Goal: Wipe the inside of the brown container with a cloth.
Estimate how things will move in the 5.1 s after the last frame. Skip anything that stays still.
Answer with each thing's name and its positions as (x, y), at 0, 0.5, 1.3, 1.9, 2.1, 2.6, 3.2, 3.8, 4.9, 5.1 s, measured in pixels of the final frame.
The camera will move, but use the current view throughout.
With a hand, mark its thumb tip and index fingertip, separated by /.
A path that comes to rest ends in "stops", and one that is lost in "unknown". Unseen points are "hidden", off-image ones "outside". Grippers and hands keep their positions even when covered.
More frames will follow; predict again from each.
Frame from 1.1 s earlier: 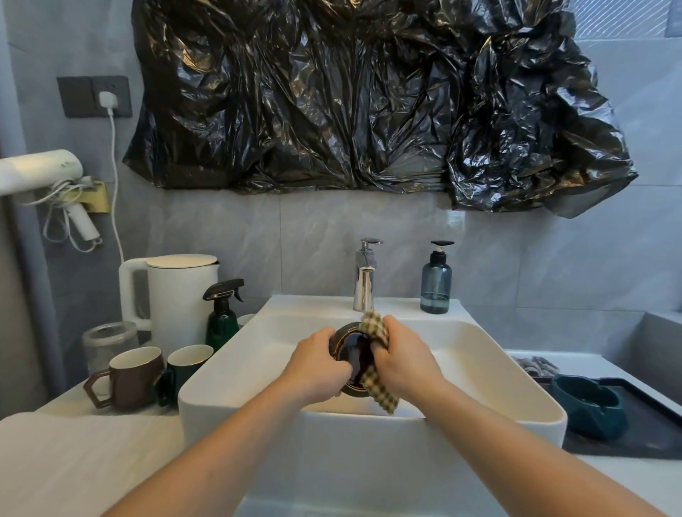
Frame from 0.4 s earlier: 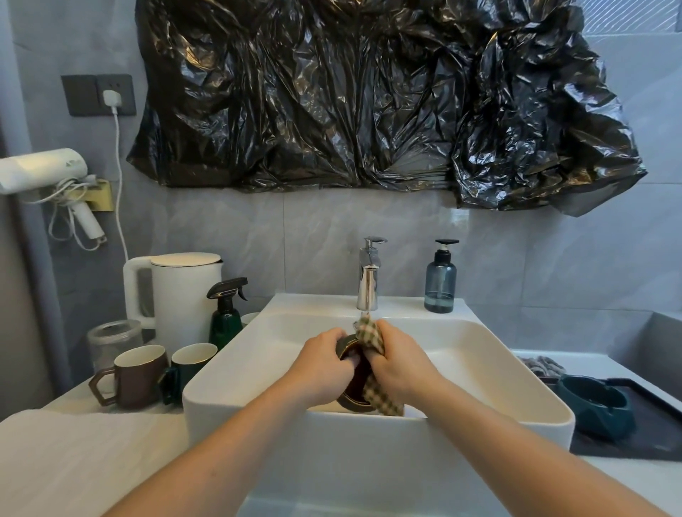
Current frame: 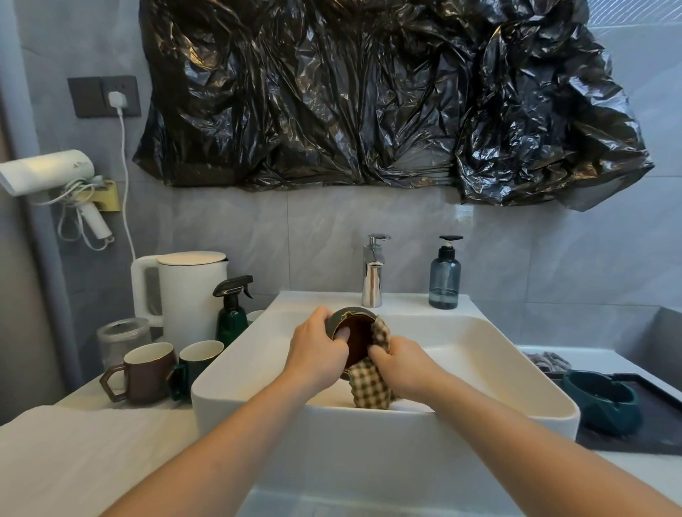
round brown ceramic container: (351, 337) (350, 330) (348, 322) (362, 376) (360, 373) (350, 348) (345, 347) (337, 340) (348, 343) (344, 341)
checkered cloth: (370, 375) (364, 376) (362, 369) (385, 365) (381, 360) (372, 357) (365, 339) (354, 340) (380, 325) (387, 338)
left hand: (343, 323)/(340, 327) (336, 317)/(333, 320) (334, 316)/(341, 334) (364, 319)/(359, 366) (360, 314)/(359, 360) (337, 304)/(348, 345) (328, 302)/(341, 340) (319, 302)/(332, 342) (329, 307)/(329, 339) (329, 310)/(324, 330)
right hand: (372, 343)/(369, 359) (359, 339)/(365, 370) (348, 339)/(354, 348) (361, 335)/(365, 333) (347, 349)/(366, 331) (367, 332)/(364, 319) (357, 337)/(359, 319) (362, 334)/(360, 346) (389, 310)/(392, 326) (392, 324)/(400, 336)

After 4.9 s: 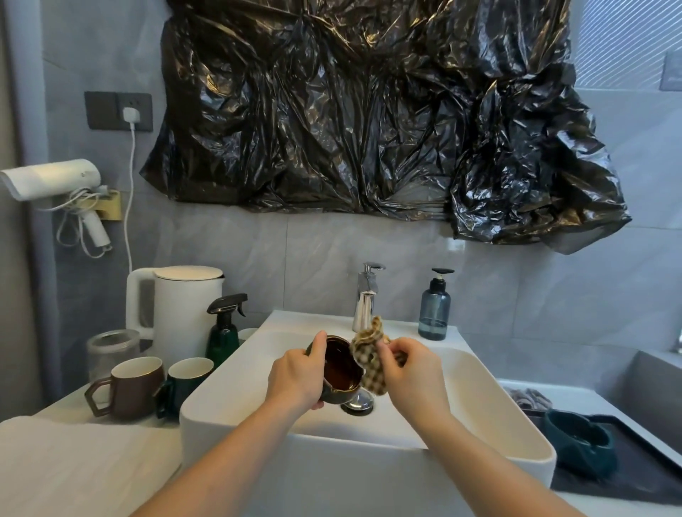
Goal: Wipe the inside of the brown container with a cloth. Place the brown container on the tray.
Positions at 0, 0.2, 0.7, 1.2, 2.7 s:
round brown ceramic container: (338, 370) (334, 367) (323, 354) (391, 337) (527, 393)
checkered cloth: (371, 356) (377, 369) (401, 399) (454, 381) (342, 326)
left hand: (322, 333)/(319, 364) (322, 336)/(316, 354) (311, 339)/(300, 341) (375, 323)/(380, 330) (470, 364)/(479, 394)
right hand: (380, 340)/(382, 356) (382, 354)/(389, 367) (389, 374)/(398, 369) (450, 360)/(452, 353) (560, 381)/(542, 372)

